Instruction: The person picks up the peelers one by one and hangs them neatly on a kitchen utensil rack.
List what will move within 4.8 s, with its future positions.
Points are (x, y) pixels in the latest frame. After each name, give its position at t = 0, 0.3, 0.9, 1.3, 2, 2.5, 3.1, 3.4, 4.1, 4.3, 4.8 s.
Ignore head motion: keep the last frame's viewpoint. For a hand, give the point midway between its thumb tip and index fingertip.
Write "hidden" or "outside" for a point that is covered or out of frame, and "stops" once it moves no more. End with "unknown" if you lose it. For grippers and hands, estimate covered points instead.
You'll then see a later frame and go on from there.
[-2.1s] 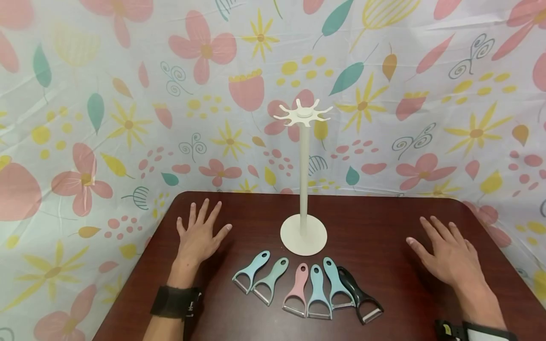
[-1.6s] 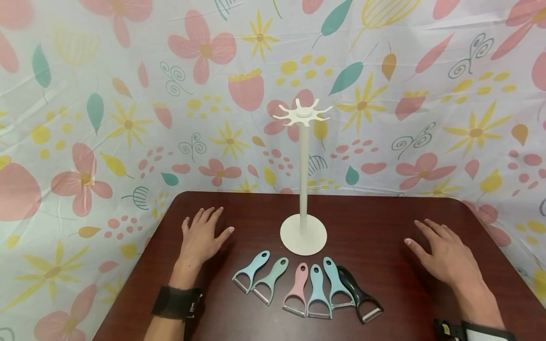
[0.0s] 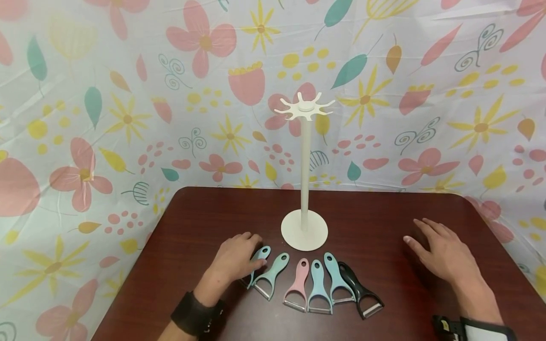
light blue peeler: (258, 259) (259, 258) (259, 258) (259, 258) (262, 242) (268, 222) (270, 216) (273, 215) (278, 208) (279, 205) (284, 200)
left hand: (271, 251) (270, 255) (270, 257) (269, 257) (273, 240) (280, 220) (281, 216) (284, 214) (289, 207) (290, 204) (297, 199)
right hand: (419, 230) (417, 231) (413, 232) (411, 233) (407, 233) (402, 232) (380, 224) (372, 219) (351, 211) (346, 210) (332, 209)

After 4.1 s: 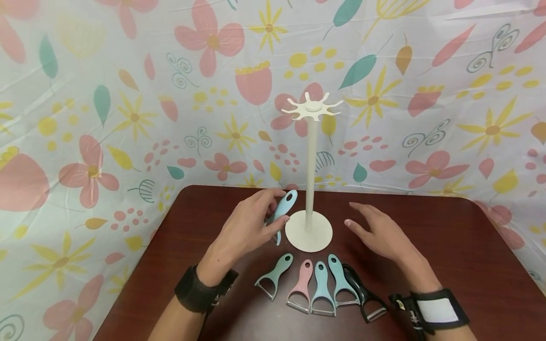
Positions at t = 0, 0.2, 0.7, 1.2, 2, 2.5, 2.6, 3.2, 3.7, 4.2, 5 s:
light blue peeler: (283, 208) (285, 206) (290, 200) (295, 194) (298, 184) (301, 177) (300, 175) (298, 168) (294, 160) (290, 147) (294, 136)
left hand: (294, 208) (295, 205) (303, 200) (306, 193) (310, 180) (312, 174) (311, 174) (310, 166) (305, 157) (299, 145) (304, 134)
right hand: (357, 213) (351, 212) (338, 211) (323, 208) (314, 201) (309, 202) (308, 203) (308, 198) (310, 203) stops

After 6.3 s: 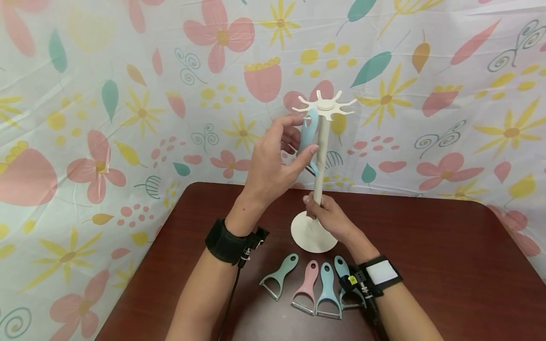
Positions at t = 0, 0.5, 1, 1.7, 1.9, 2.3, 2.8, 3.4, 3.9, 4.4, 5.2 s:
left hand: (317, 136) (316, 136) (317, 137) (286, 146) (284, 153) (285, 176) (289, 201) (295, 228) (295, 250) (294, 264) (292, 269)

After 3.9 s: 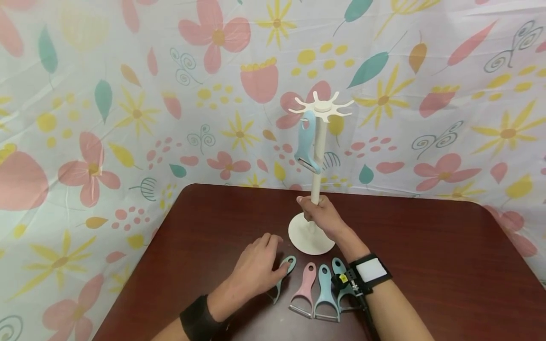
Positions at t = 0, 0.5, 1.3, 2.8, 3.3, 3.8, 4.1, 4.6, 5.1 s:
mint green peeler: (284, 267) (282, 271) (283, 268) (283, 257) (280, 245) (281, 235) (283, 229) (284, 215) (287, 205)
left hand: (293, 253) (291, 267) (290, 271) (289, 258) (287, 245) (288, 234) (290, 227) (292, 214) (294, 203)

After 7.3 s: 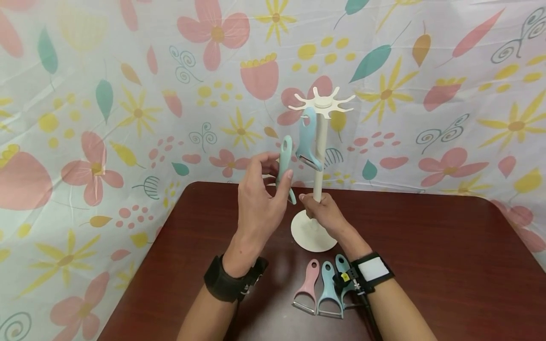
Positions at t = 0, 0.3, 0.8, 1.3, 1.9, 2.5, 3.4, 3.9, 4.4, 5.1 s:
mint green peeler: (284, 165) (284, 157) (282, 146) (286, 132) (293, 129) (295, 132) stops
left hand: (292, 164) (292, 156) (292, 147) (294, 132) (302, 128) (303, 132) (302, 142) (294, 161) (304, 199) (311, 234)

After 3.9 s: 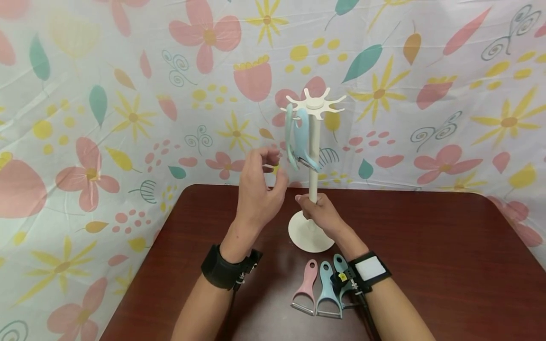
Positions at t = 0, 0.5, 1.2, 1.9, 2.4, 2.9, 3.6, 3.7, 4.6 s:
pink peeler: (306, 284) (306, 284) (306, 284) (306, 284) (309, 276) (310, 276) (311, 276) (311, 276) (308, 267)
left hand: (288, 162) (299, 200) (308, 234) (318, 264) (318, 272) (319, 275) (319, 275) (319, 275) (318, 265)

